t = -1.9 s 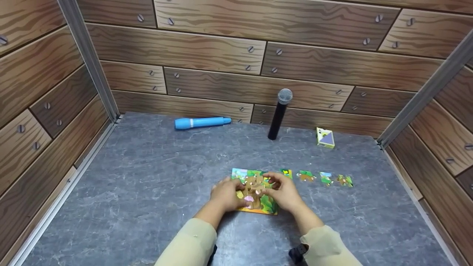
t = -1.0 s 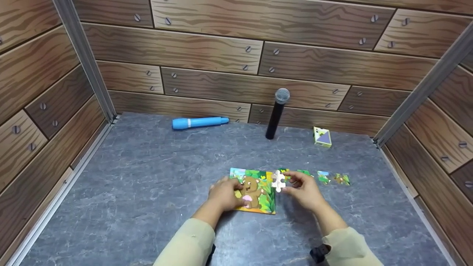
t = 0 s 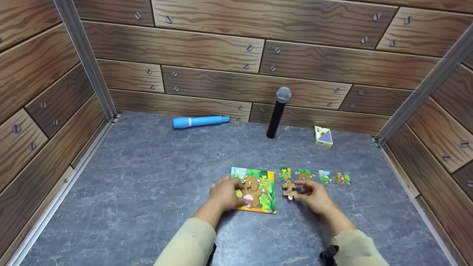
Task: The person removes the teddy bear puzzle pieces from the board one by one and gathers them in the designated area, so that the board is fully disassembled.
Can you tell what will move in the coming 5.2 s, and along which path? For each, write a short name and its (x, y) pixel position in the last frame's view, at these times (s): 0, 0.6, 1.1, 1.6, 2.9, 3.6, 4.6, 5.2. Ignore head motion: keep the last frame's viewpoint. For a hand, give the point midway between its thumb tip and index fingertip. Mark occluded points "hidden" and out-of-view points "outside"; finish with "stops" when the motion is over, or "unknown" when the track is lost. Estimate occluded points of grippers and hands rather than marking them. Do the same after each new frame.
left hand: (253, 197) (253, 197) (253, 197) (254, 197) (251, 191) (245, 189) stops
right hand: (299, 192) (297, 196) (297, 196) (298, 195) (254, 188) stops

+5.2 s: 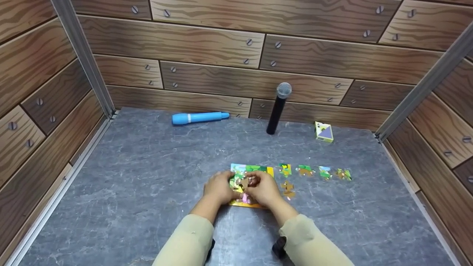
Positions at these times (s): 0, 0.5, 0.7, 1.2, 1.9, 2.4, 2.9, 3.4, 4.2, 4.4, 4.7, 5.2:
brown and pale green bear-paw puzzle piece: (242, 183) (250, 179) (253, 178) (276, 175) (301, 175) (311, 181) (311, 189) stops
right hand: (253, 185) (261, 181) (263, 181) (285, 178) (309, 178) (319, 183) (319, 191) (318, 193) (318, 193) (319, 192) (316, 184) (279, 194)

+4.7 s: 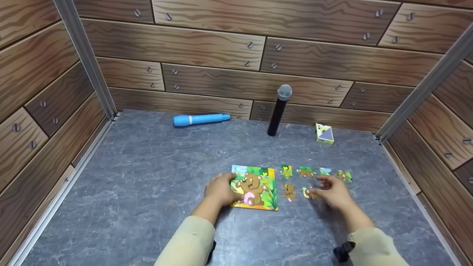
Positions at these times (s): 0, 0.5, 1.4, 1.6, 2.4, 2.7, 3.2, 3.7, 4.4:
green leafy puzzle piece: (268, 199) (268, 199) (268, 199) (268, 199) (267, 198) (268, 197) (268, 197) (273, 192) (315, 177)
left hand: (247, 187) (247, 188) (256, 197) (262, 205) stops
right hand: (317, 186) (280, 195) (275, 202) (275, 203) (275, 203) (276, 203) (277, 201) (282, 196) (321, 182)

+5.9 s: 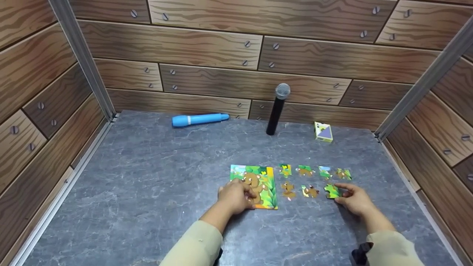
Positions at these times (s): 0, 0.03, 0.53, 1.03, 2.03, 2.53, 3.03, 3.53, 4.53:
left hand: (262, 205) (262, 205) (262, 205) (259, 204) (259, 202) (259, 202) (257, 201) (250, 203) (251, 202)
right hand: (341, 193) (340, 193) (340, 193) (339, 185) (271, 191) (264, 199) stops

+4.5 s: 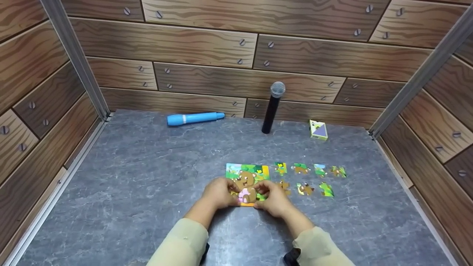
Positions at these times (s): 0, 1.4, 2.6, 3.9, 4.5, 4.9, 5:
pink and brown bear-leg puzzle piece: (248, 195) (259, 185) (310, 165) (350, 185) (349, 189) stops
right hand: (260, 199) (268, 188) (321, 168) (359, 186) (358, 191) stops

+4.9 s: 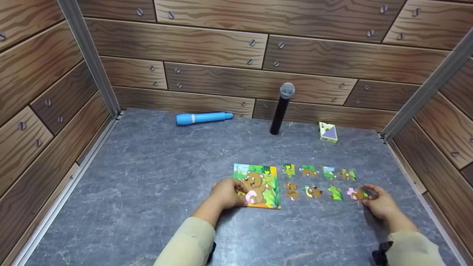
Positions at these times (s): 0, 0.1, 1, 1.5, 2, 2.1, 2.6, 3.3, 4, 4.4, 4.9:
right hand: (368, 195) (369, 195) (346, 176) (307, 178) (276, 185) (272, 186) (257, 193) (254, 198) stops

